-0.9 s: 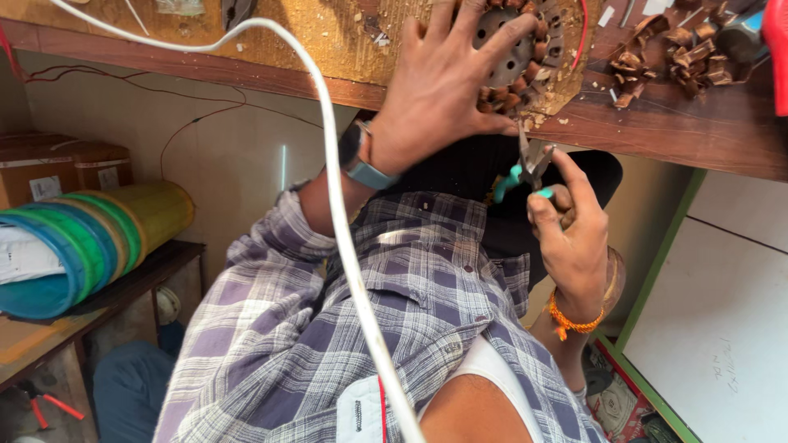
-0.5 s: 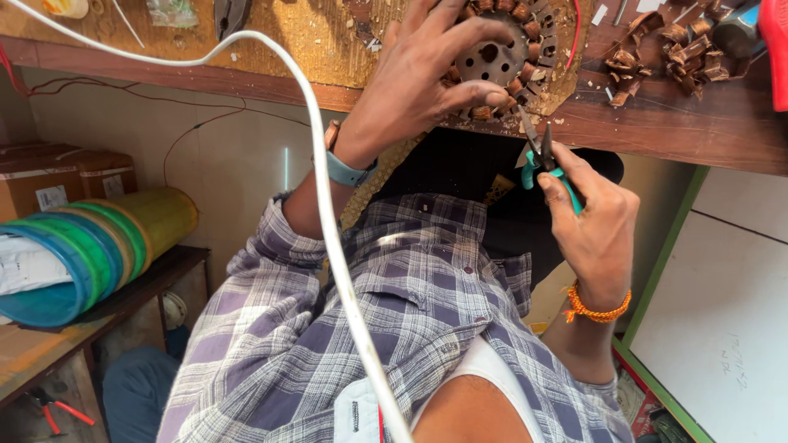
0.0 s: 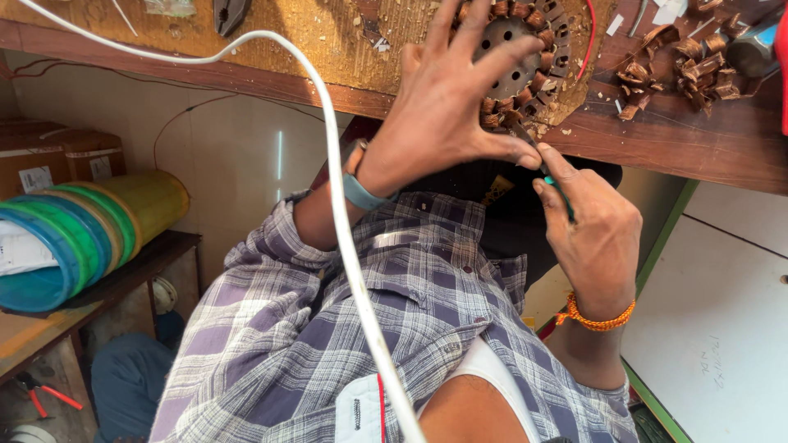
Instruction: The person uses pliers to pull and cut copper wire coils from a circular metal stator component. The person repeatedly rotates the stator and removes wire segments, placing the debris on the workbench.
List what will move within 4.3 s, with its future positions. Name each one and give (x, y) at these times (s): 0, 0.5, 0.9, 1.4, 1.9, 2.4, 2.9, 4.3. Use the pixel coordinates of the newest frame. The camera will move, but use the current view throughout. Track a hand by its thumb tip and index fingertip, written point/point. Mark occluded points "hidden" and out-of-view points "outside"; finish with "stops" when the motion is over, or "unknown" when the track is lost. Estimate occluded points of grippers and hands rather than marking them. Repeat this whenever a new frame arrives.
teal-handled pliers: (544, 170) (546, 160) (548, 163) (549, 183) (684, 143) (559, 179) (544, 169) (536, 181)
copper coil segment: (511, 119) (510, 120) (514, 121) (547, 116) (744, 77) hidden hidden hidden
copper coil segment: hidden hidden hidden (504, 120) (504, 120) (504, 120) (504, 120) (536, 116)
left hand: (527, 164)/(524, 53) (516, 134)/(520, 63) (520, 136)/(520, 70) (482, 137)/(501, 83) (491, 140)/(508, 83) (500, 128)/(506, 46) (497, 111)/(486, 46) (505, 147)/(480, 25)
right hand: (538, 183)/(543, 143) (542, 195)/(579, 149) (548, 190)/(565, 139) (544, 195)/(532, 166) (708, 153)/(668, 120) (575, 194)/(573, 162) (547, 190)/(553, 157) (540, 196)/(520, 172)

